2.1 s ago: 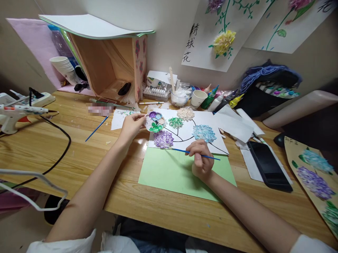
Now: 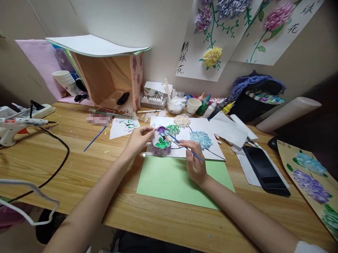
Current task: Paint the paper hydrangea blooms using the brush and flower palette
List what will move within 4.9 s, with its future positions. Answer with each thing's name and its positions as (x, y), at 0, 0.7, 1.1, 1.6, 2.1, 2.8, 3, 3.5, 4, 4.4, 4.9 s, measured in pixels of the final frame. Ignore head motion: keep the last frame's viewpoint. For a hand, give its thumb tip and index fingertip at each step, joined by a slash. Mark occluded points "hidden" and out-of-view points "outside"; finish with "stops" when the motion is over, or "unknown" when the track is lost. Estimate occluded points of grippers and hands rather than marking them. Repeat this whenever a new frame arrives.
blue paintbrush: (185, 146) (186, 149) (185, 147) (185, 145) (186, 148) (194, 151) (194, 153) (193, 154) (197, 154) (196, 154) (193, 161)
flower-shaped paint palette: (162, 138) (162, 139) (162, 139) (163, 139) (163, 139) (149, 129) stops
left hand: (158, 131)/(157, 131) (159, 131)/(158, 131) (160, 131)/(158, 130) (160, 132)/(159, 131) (161, 131)/(159, 131) (142, 126)/(142, 125) stops
right hand: (188, 151)/(180, 147) (189, 152)/(179, 148) (190, 152)/(181, 148) (190, 151)/(181, 147) (190, 152)/(180, 148) (200, 149)/(197, 153) (197, 151)/(194, 155) (197, 151)/(194, 156) (200, 151)/(197, 156) (200, 153)/(196, 157) (195, 164)/(190, 165)

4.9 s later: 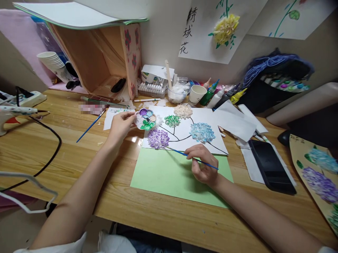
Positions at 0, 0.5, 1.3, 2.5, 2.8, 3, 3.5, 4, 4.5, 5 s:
blue paintbrush: (191, 157) (196, 159) (195, 156) (186, 139) (188, 141) (187, 142) (198, 148) (190, 156) stops
flower-shaped paint palette: (146, 119) (146, 119) (147, 120) (158, 129) (158, 129) (159, 129) (142, 120) stops
left hand: (138, 116)/(138, 114) (138, 116)/(138, 114) (138, 116)/(138, 114) (156, 120)/(154, 120) (154, 121)/(154, 120) (155, 121)/(154, 121) (136, 115)/(135, 114) stops
right hand: (193, 159)/(187, 161) (197, 160)/(192, 163) (196, 157)/(191, 160) (194, 147)/(183, 140) (195, 149)/(184, 142) (194, 150)/(183, 143) (202, 147)/(193, 152) (195, 156)/(187, 160) (197, 155)/(187, 157) (196, 154)/(186, 157)

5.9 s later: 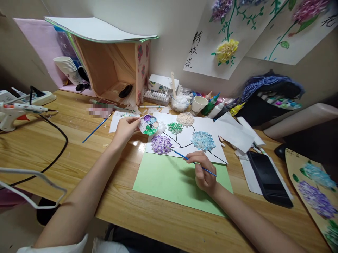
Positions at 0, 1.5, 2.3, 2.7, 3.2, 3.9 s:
blue paintbrush: (192, 162) (166, 170) (168, 170) (169, 171) (167, 122) (165, 133)
flower-shaped paint palette: (149, 125) (146, 123) (146, 123) (146, 122) (147, 125) (140, 121)
left hand: (142, 121)/(142, 119) (138, 118)/(141, 117) (138, 118)/(141, 117) (138, 118)/(140, 117) (141, 120)/(142, 119) (132, 117)/(134, 115)
right hand: (195, 163)/(186, 163) (171, 175)/(159, 173) (173, 172)/(162, 173) (175, 177)/(164, 176) (172, 121)/(164, 125) (170, 122)/(165, 135)

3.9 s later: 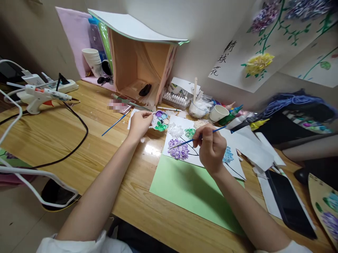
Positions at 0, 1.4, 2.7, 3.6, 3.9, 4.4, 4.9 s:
blue paintbrush: (196, 138) (181, 149) (196, 127) (208, 133) (190, 142) (185, 146) (185, 150)
flower-shaped paint palette: (160, 121) (161, 121) (168, 128) (164, 126) stops
left hand: (154, 116)/(155, 115) (155, 116)/(156, 115) (163, 121)/(163, 120) (159, 120)/(160, 119) (156, 119)/(158, 117) stops
right hand: (206, 129)/(194, 141) (181, 146)/(177, 153) (203, 126)/(193, 130) (219, 127)/(201, 134) (195, 137)/(188, 146) (185, 145)/(181, 150) (183, 151)/(179, 154)

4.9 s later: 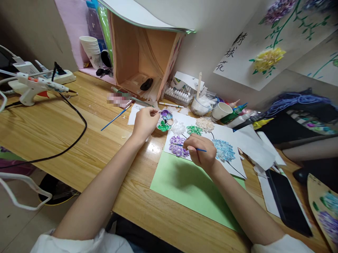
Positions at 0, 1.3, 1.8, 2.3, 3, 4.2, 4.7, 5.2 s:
blue paintbrush: (189, 148) (190, 150) (194, 144) (214, 134) (312, 124) (144, 122) (134, 121) (135, 125)
flower-shaped paint palette: (165, 120) (165, 121) (166, 120) (170, 120) (162, 114) (104, 109) (100, 108) (107, 107)
left hand: (158, 114)/(160, 113) (159, 114)/(161, 113) (159, 114)/(161, 113) (160, 113)/(161, 113) (152, 111)/(151, 112) (97, 106)/(101, 107) (99, 108)/(102, 110) (106, 106)/(104, 105)
right hand: (188, 148)/(183, 151) (189, 151)/(183, 154) (196, 143)/(189, 148) (221, 128)/(204, 139) outside/(299, 127) (146, 136)/(139, 132) (130, 134)/(132, 129) (197, 155)/(187, 154)

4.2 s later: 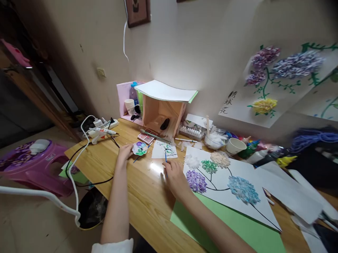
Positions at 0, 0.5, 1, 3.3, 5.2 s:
blue paintbrush: (166, 157) (159, 156) (158, 160) stops
flower-shaped paint palette: (140, 148) (138, 148) (143, 147) (148, 149) (148, 149)
white sheet with paper hydrangeas: (224, 181) (224, 181) (224, 181) (261, 166) (217, 189)
left hand: (134, 144)/(136, 144) (135, 145)/(136, 146) (139, 144)/(138, 143) (226, 167)/(221, 167) (206, 163)/(198, 163)
right hand: (168, 169)/(162, 166) (156, 166)/(157, 162) (210, 191)/(202, 189) unknown

